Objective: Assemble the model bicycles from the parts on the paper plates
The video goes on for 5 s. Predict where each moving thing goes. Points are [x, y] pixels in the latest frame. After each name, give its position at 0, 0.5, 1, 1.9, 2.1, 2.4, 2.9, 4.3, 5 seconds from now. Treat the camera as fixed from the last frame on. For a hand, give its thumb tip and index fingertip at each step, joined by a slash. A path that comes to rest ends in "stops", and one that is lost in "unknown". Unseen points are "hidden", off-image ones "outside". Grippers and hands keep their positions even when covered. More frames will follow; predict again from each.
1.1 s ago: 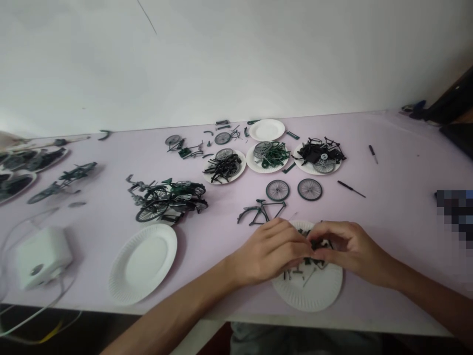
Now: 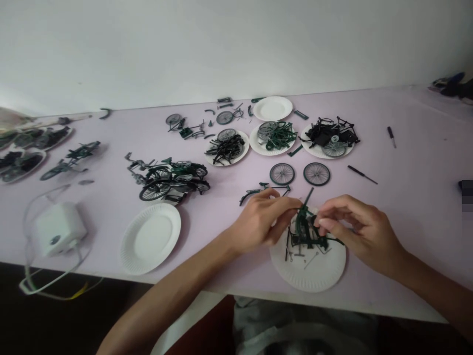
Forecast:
green bicycle front fork with fender: [303, 210] [286, 193] [289, 191] [304, 217] [303, 216] [303, 218] stops
left hand: [293, 211]/[303, 209] [279, 197]/[283, 196] [276, 194]/[282, 194] [299, 219]/[301, 215] [300, 219]/[301, 217] [297, 219]/[300, 219] [297, 220]/[300, 220] [299, 222]/[304, 223] [298, 223]/[303, 224]
right hand: [318, 222]/[320, 218] [307, 224]/[296, 226] [297, 221]/[283, 223] [313, 218]/[314, 207] [311, 222]/[313, 213] [311, 221]/[314, 214] [314, 222]/[312, 205] [311, 219]/[312, 222] [310, 220]/[311, 223]

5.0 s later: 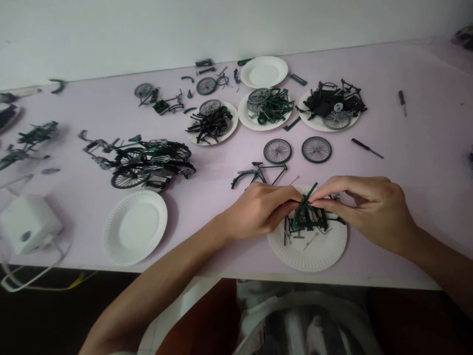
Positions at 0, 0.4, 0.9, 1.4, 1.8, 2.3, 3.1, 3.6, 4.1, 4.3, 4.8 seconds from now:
green bicycle front fork with fender: [305, 202] [304, 201] [304, 203] [295, 190] [293, 183] [287, 180] [290, 184] [293, 186] [297, 189] [298, 189] [301, 197]
black precision screwdriver: [367, 148] [367, 148] [367, 148] [365, 150] [374, 148] [329, 175] [324, 182] [328, 188] [325, 190] [328, 195] [321, 199]
left hand: [298, 204]/[303, 206] [298, 205]/[304, 207] [298, 207]/[305, 211] [288, 190]/[292, 192] [285, 183]/[287, 187] [281, 182]/[281, 187] [285, 185]/[286, 190] [289, 188]/[290, 192] [292, 190]/[293, 196] [294, 191]/[295, 194] [291, 199]/[297, 200]
right hand: [312, 201]/[314, 204] [312, 202]/[313, 206] [314, 205]/[314, 209] [370, 151]/[358, 143] [363, 155]/[368, 150] [335, 182]/[331, 177] [331, 178]/[332, 199] [318, 195]/[322, 193] [321, 189]/[342, 209] [314, 202]/[311, 197] [318, 191]/[321, 223]

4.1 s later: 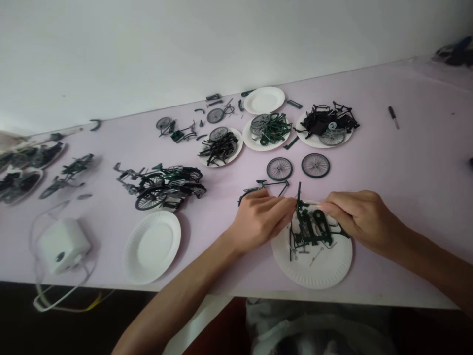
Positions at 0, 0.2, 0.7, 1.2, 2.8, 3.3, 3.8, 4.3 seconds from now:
green bicycle front fork with fender: [299, 204] [299, 204] [302, 211] [303, 211] [311, 184] stops
black precision screwdriver: [322, 205] [326, 209] [317, 215] hidden [360, 184] [346, 180] [340, 181] [318, 176]
right hand: [319, 204]/[341, 223] [313, 216]/[311, 212] [315, 207]/[321, 237] [310, 216]/[316, 234] [336, 180]/[348, 193] [327, 177]/[338, 188] [325, 180]/[340, 191] [311, 176]/[317, 186]

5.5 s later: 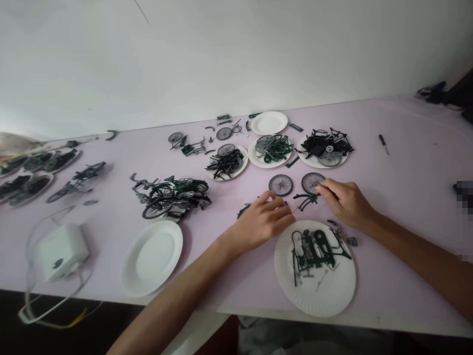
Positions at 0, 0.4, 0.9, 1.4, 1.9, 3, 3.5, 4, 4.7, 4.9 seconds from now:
green bicycle front fork with fender: [307, 198] [307, 198] [307, 198] [290, 199] [288, 199] [288, 202] [289, 203] [290, 203] [297, 205] [297, 204]
black precision screwdriver: [322, 184] [325, 188] [324, 190] [318, 193] [323, 197] [314, 205] [314, 205] [315, 207] [310, 210] [308, 208]
left hand: [290, 218]/[291, 221] [319, 256]/[324, 262] [309, 221]/[300, 205] [293, 206]/[294, 197] [284, 201]/[290, 198] [285, 202]/[290, 202] [285, 204]/[290, 203] [286, 204]/[290, 203] [289, 206]/[296, 207] [289, 203]/[293, 205]
right hand: [318, 189]/[327, 200] [318, 188]/[322, 198] [313, 190]/[322, 203] [307, 194]/[307, 197] [309, 197]/[307, 199] [306, 207]/[297, 205] [306, 208]/[298, 205] [306, 208]/[297, 205] [310, 204]/[307, 225] [306, 203]/[308, 222]

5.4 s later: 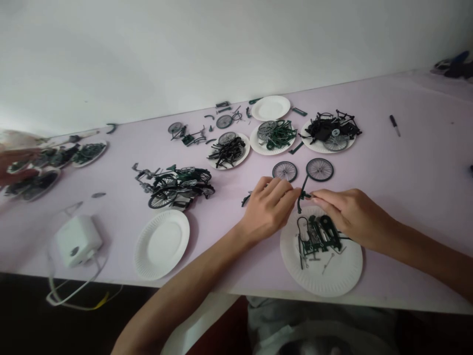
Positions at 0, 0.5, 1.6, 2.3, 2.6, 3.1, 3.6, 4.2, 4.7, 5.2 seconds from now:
green bicycle front fork with fender: [302, 194] [297, 191] [307, 199] [318, 176] [311, 181] [310, 184] [308, 184] [306, 186] [293, 178] [295, 189]
black precision screwdriver: [313, 197] [327, 189] hidden hidden hidden hidden hidden hidden [342, 179] [342, 179]
green model bicycle frame: [250, 197] [250, 197] [250, 197] [274, 198] [272, 197] [276, 199] [280, 200] [280, 205] [273, 199] [273, 207]
left hand: [296, 193]/[301, 196] [291, 188]/[293, 189] [302, 202]/[295, 208] [283, 188]/[282, 189] [280, 185]/[280, 186] [282, 183]/[286, 179] [286, 186]/[290, 180] [287, 181]/[288, 183] [276, 175]/[275, 180] [281, 183]/[284, 186]
right hand: [314, 201]/[309, 205] [321, 189]/[320, 204] [309, 205]/[311, 200] [319, 181]/[320, 174] [313, 188]/[311, 181] [311, 190]/[312, 188] [312, 185]/[312, 190] [307, 188]/[309, 193] [304, 189]/[304, 190] [302, 194]/[305, 197]

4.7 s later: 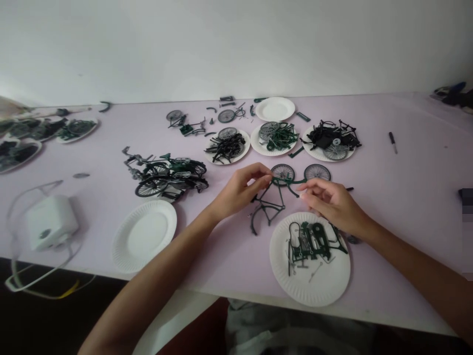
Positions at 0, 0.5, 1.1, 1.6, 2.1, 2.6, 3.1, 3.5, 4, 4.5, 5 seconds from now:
green bicycle front fork with fender: [290, 182] [291, 194] [288, 199] [279, 201] [279, 202] [279, 202] [279, 202] [279, 202] [279, 203] [279, 201] [293, 212]
green model bicycle frame: [268, 202] [267, 210] [263, 211] [259, 207] [264, 206] [264, 206] [264, 206] [264, 206] [266, 201] [266, 200] [277, 211]
left hand: [273, 178]/[272, 182] [277, 186]/[279, 189] [276, 189]/[281, 192] [269, 186]/[275, 191] [269, 186]/[275, 189] [276, 191]/[281, 190] [276, 191]/[281, 192] [278, 197]/[276, 190] [276, 205]/[269, 193] [276, 203]/[273, 196] [288, 211]/[294, 205]
right hand: [300, 195]/[299, 195] [297, 199]/[299, 203] [297, 213]/[293, 208] [302, 208]/[293, 207] [325, 212]/[338, 218] [347, 225]/[359, 228] [312, 251]/[316, 255] [309, 243]/[312, 251] [310, 251]/[308, 250] [309, 243]/[310, 253] [316, 198]/[313, 197]

